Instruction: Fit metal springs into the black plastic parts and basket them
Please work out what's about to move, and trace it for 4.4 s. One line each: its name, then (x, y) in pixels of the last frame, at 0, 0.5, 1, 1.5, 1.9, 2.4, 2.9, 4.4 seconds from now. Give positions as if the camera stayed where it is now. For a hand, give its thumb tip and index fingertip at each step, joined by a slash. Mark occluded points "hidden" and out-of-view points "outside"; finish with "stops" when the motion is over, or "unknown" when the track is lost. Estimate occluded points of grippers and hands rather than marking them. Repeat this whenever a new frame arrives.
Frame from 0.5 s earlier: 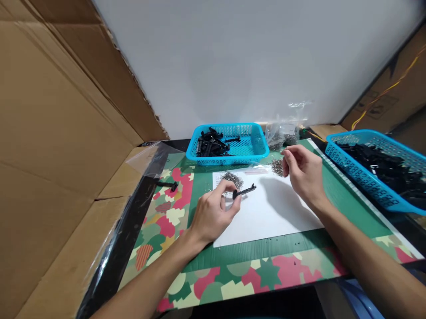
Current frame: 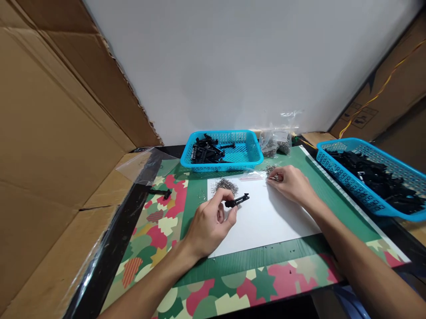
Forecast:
black plastic part: (237, 201) (240, 210) (241, 212) (240, 209) (239, 208) (240, 210) (239, 211) (237, 208)
left hand: (234, 209)/(233, 204) (239, 218)/(239, 211) (239, 220)/(239, 213) (238, 218)/(238, 210) (237, 214)/(237, 207) (239, 216)/(239, 208) (238, 217)/(238, 209) (237, 210)/(234, 204)
right hand: (271, 180)/(269, 181) (272, 183)/(270, 185) (272, 180)/(271, 182) (272, 184)/(269, 186) (273, 179)/(270, 180) (274, 181)/(271, 180) (272, 182)/(269, 182) (275, 175)/(278, 179)

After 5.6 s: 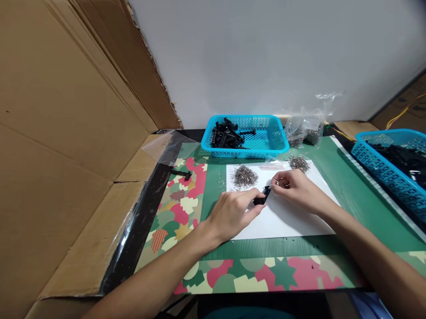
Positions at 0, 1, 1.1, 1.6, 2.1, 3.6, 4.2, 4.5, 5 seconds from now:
black plastic part: (262, 196) (262, 197) (262, 197) (263, 197) (263, 196) (262, 193) (258, 172) (259, 175) (368, 118)
left hand: (262, 205)/(263, 199) (264, 207)/(263, 199) (264, 207)/(263, 199) (263, 207)/(263, 201) (261, 206)/(263, 199) (261, 202)/(263, 198) (253, 176)/(251, 170) (254, 179)/(253, 172) (248, 179)/(247, 176)
right hand: (271, 185)/(273, 192) (272, 187)/(272, 190) (272, 187)/(272, 190) (272, 187)/(273, 194) (276, 175)/(266, 174) (267, 169)/(273, 175) (274, 159)/(271, 173) (273, 167)/(276, 176) (384, 124)/(374, 134)

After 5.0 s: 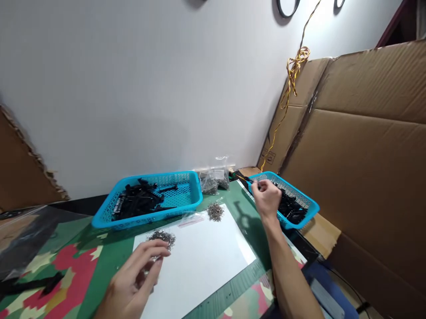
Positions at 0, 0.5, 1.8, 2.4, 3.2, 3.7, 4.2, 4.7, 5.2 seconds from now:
black plastic part: (248, 179) (258, 188) hidden hidden hidden hidden hidden hidden hidden
black plastic part: (168, 189) (168, 189) (130, 259) (121, 275) (135, 272) (145, 275) (149, 269) stops
left hand: (162, 262)/(164, 256) (163, 268)/(172, 278) (138, 263)/(160, 261) (136, 252)/(143, 262) (150, 256)/(156, 259) (167, 262)/(171, 261) stops
right hand: (254, 182)/(254, 187) (260, 186)/(261, 186) (140, 254)/(148, 254) (179, 261)/(182, 262) (183, 253)/(186, 256) (181, 256)/(184, 258) (196, 248)/(191, 249) (193, 247)/(194, 250) (192, 242)/(195, 243)

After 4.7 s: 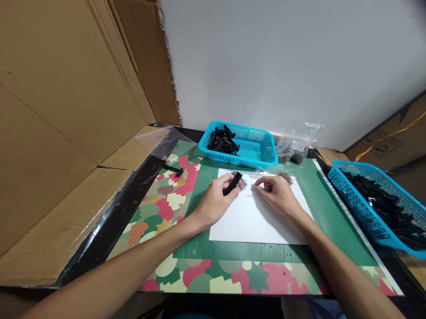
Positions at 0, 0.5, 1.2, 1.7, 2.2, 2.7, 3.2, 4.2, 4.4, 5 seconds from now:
black plastic part: (232, 183) (233, 184) (238, 184) (237, 185) (237, 187) (243, 181) (243, 182) (249, 187) (250, 189) (250, 197)
left hand: (243, 187)/(243, 186) (242, 188)/(244, 187) (250, 185)/(243, 192) (250, 185)/(241, 194) (243, 183)/(247, 188) (245, 180)/(252, 179) (246, 182)/(252, 181) (247, 180)/(249, 179) (246, 179)/(249, 181) (248, 204)/(245, 189)
right hand: (257, 187)/(255, 190) (259, 183)/(259, 186) (249, 191)/(249, 193) (255, 193)/(252, 191) (255, 194)/(251, 197) (255, 194)/(251, 195) (252, 194)/(249, 194) (250, 197)/(248, 193) (254, 194)/(250, 194) (254, 198)/(254, 204)

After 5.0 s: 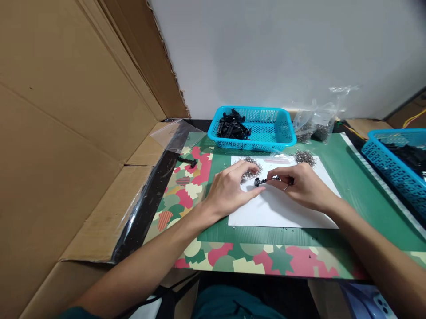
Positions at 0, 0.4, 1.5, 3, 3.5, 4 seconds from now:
black plastic part: (265, 181) (267, 181) (263, 182) (264, 181) (262, 182) (255, 172)
left hand: (263, 188)/(258, 173) (261, 187)/(258, 181) (262, 187)/(257, 182) (258, 187)/(255, 184) (258, 186)/(256, 184) (257, 185)/(252, 188)

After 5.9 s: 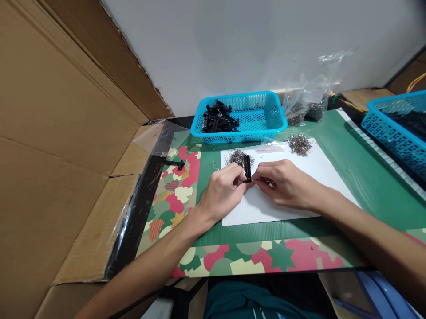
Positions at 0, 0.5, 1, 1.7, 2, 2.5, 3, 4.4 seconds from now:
black plastic part: (247, 168) (248, 168) (250, 168) (250, 170) (250, 170) (251, 170) (252, 169) (260, 183)
left hand: (248, 182)/(242, 186) (251, 181)/(244, 186) (254, 183)/(247, 181) (253, 185)/(248, 184) (252, 184)/(248, 183) (250, 183)/(249, 183) (257, 183)/(250, 180) (258, 188)/(256, 185)
right hand: (261, 182)/(259, 190) (262, 174)/(258, 179) (263, 163)/(258, 167) (262, 177)/(259, 180) (262, 178)/(256, 183) (261, 179)/(259, 190) (264, 166)/(258, 168) (260, 163)/(262, 172)

